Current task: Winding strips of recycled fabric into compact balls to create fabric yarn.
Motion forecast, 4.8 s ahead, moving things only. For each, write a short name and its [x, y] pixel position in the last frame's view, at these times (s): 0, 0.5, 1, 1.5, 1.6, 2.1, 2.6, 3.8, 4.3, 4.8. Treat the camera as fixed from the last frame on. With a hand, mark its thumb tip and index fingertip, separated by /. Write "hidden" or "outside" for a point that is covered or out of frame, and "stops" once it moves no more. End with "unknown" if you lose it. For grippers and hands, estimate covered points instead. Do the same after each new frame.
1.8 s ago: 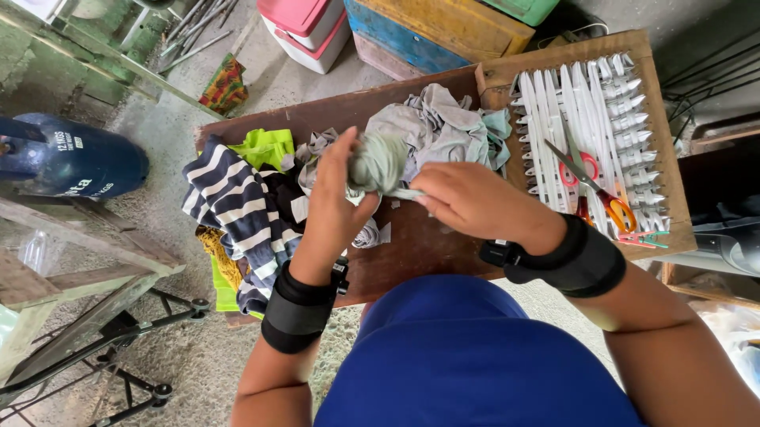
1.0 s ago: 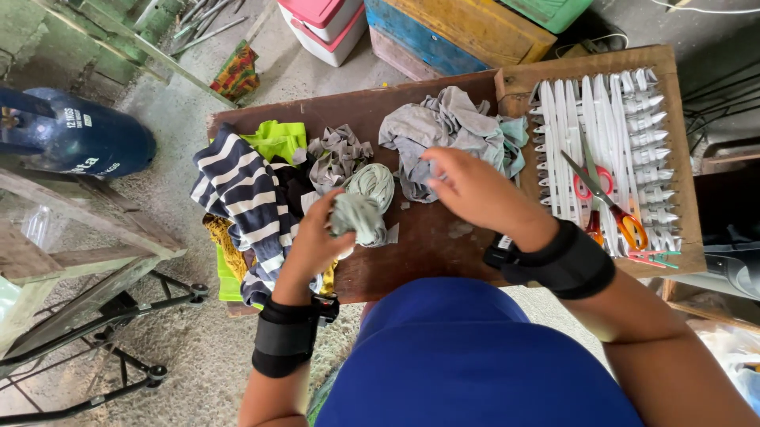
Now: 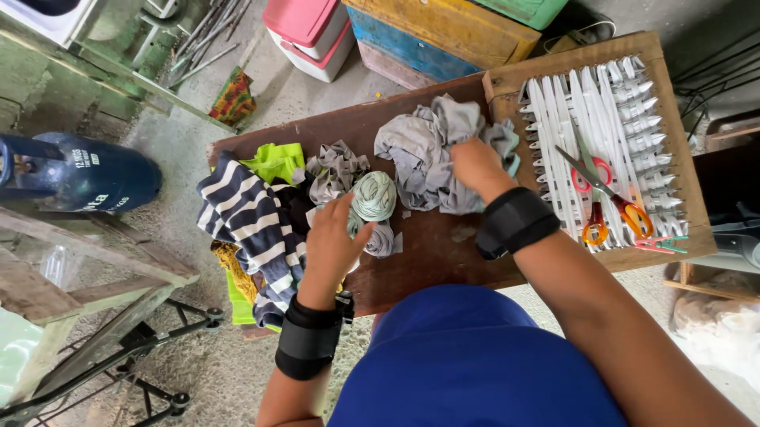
light grey cloth piece: [433, 145] [462, 163] [529, 191] [491, 171] [517, 160] [397, 210] [267, 225] [283, 204] stops
long grey fabric strip: hidden hidden hidden [448, 127] [448, 127] [448, 127] [438, 166] [508, 191] [541, 166] [578, 124]
left hand: [371, 226]/[348, 194] [459, 209]/[454, 174] [445, 236]/[449, 218] [473, 219]/[458, 145] [460, 209]/[462, 161] [389, 216]/[385, 171] [293, 242]/[270, 222] [417, 206]/[412, 199] [377, 202]/[380, 181] [432, 195]/[421, 176]
right hand: [458, 165]/[457, 161] [488, 192]/[492, 172] [619, 152]/[610, 150] [549, 173]/[526, 147] [603, 194]/[585, 156] [422, 226]/[394, 191] [438, 193]/[433, 163] [638, 96]/[643, 82] [682, 66]/[684, 50] outside/[728, 12]

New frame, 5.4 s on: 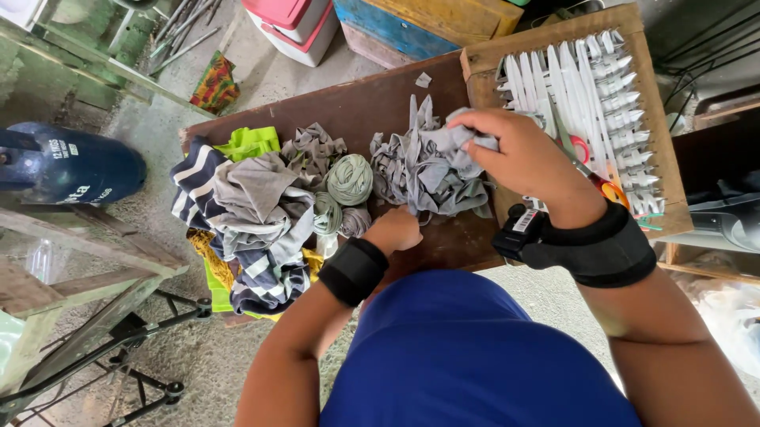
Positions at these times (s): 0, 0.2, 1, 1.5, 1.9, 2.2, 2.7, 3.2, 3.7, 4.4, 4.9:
long grey fabric strip: [433, 164] [438, 163] [474, 141] [463, 149] [465, 140] [528, 102] [425, 158] [480, 130] [320, 96] [333, 142] [388, 133]
small grey fabric scrap: hidden hidden hidden [399, 262] [387, 255] [379, 251] stops
left hand: [415, 233]/[406, 229] [428, 210]/[425, 200] [466, 231]/[466, 226] [399, 274]/[405, 270] [458, 224]/[457, 213] [452, 179]/[450, 169] [202, 104]/[180, 79] [457, 139]/[450, 121] [329, 111]/[322, 91] [310, 162]/[286, 99] [373, 168]/[356, 151]
right hand: [469, 148]/[454, 125] [474, 166]/[459, 142] [511, 98]/[516, 83] [504, 76]/[509, 63] [510, 76]/[515, 62] [597, 25]/[599, 14] outside/[718, 10] [521, 140]/[491, 104] [534, 191]/[527, 175] [533, 169]/[539, 172] [426, 219]/[385, 152]

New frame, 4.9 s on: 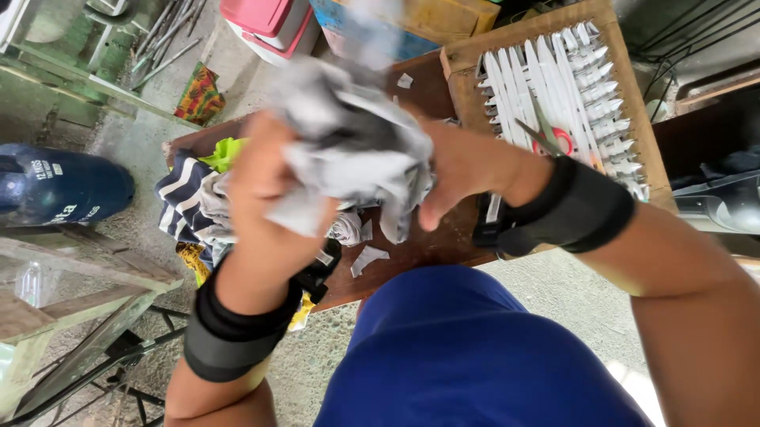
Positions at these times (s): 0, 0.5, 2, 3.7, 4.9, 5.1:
long grey fabric strip: [350, 142] [243, 140] [266, 160] [147, 150] [159, 208] [159, 211]
grey fabric offcut: hidden hidden [450, 90] [509, 41] [657, 75] [664, 74]
left hand: [347, 176]/[329, 159] outside/[2, 211] [357, 194]/[345, 101] [44, 183]/[53, 154] [111, 212]/[109, 170] [104, 211]/[102, 159]
right hand: [404, 222]/[360, 159] [508, 105]/[490, 78] [474, 64]/[460, 46] [585, 58]/[581, 28] [700, 57]/[688, 46] [713, 69]/[706, 54]

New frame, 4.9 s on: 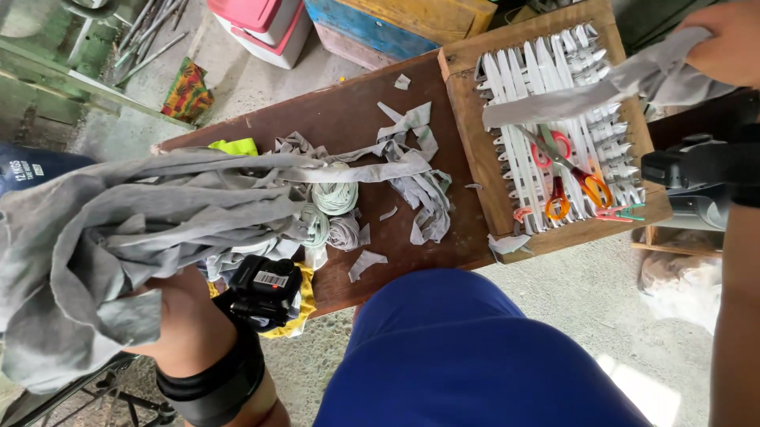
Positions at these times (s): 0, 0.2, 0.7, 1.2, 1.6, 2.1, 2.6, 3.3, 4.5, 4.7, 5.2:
long grey fabric strip: [148, 231] [149, 237] [285, 208] [307, 215] [326, 216] [382, 211] [397, 207] [409, 195] [401, 204] [406, 204] [409, 203]
grey fabric offcut: [647, 77] [654, 76] [609, 97] [543, 129] stops
left hand: [98, 239]/[93, 194] [90, 242]/[85, 186] [289, 189]/[283, 166] [296, 219]/[273, 184] [333, 220]/[323, 193] [373, 239]/[369, 205] [397, 216]/[387, 180] [309, 192]/[337, 207] [363, 183]/[373, 169] [370, 200]/[386, 215] [385, 202]/[397, 200]
right hand: [684, 54]/[672, 43] [696, 66]/[689, 51] [473, 124]/[473, 109] [422, 113]/[424, 113] [420, 118]/[421, 127] [392, 87]/[391, 88] [481, 31]/[468, 5] [451, 132]/[431, 120] [396, 207]/[399, 193] [395, 162]/[394, 151] [407, 180]/[405, 172]

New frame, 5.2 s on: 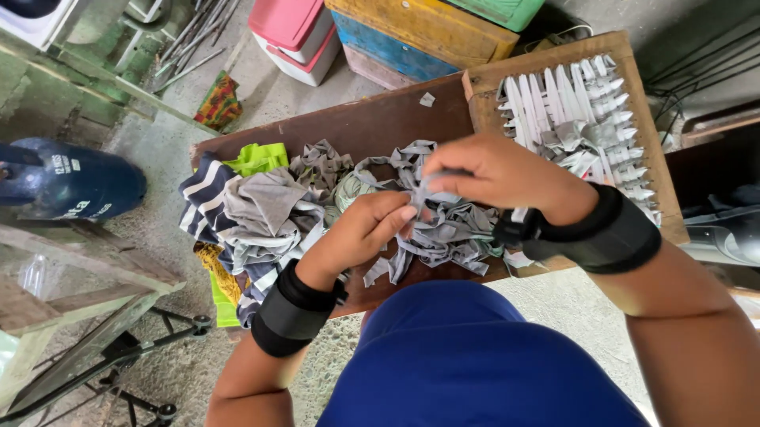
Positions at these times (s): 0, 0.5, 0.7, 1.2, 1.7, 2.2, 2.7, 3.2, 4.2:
left hand: [409, 209]/[421, 210] [412, 203]/[409, 205] [413, 207]/[428, 223] [419, 194]/[427, 191] [394, 176]/[423, 166] [417, 200]/[426, 182] [380, 170]/[370, 161] [406, 173]/[398, 161] [399, 193]/[399, 177]
right hand: [433, 191]/[432, 184] [431, 197]/[430, 187] [429, 190]/[414, 178] [438, 185]/[433, 177] [419, 177]/[410, 171] [424, 169]/[422, 158] [423, 204]/[425, 194] [412, 206]/[425, 202] [421, 194]/[420, 186]

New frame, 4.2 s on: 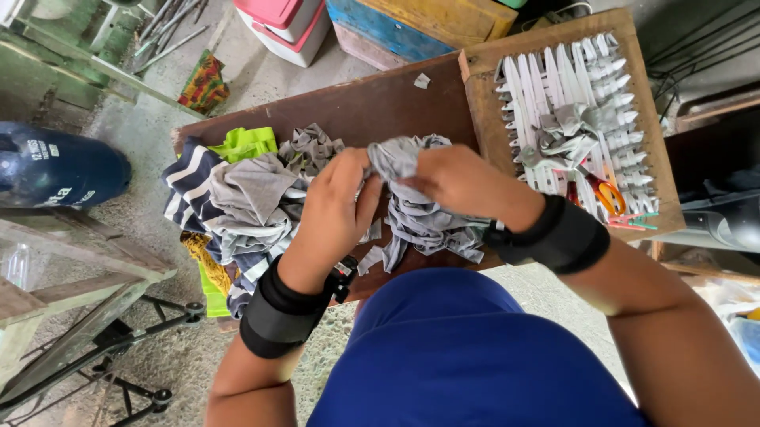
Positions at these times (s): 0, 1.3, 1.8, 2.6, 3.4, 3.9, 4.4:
left hand: [384, 184]/[383, 167] [393, 196]/[393, 183] [384, 199]/[382, 185] [388, 207]/[398, 195] [396, 208]/[397, 196] [349, 164]/[349, 152] [374, 195]/[383, 187]
right hand: [408, 183]/[406, 175] [406, 170]/[416, 155] [412, 171]/[418, 159] [400, 187]/[397, 176] [414, 117]/[419, 108] [425, 192]/[438, 186] [412, 184]/[416, 176]

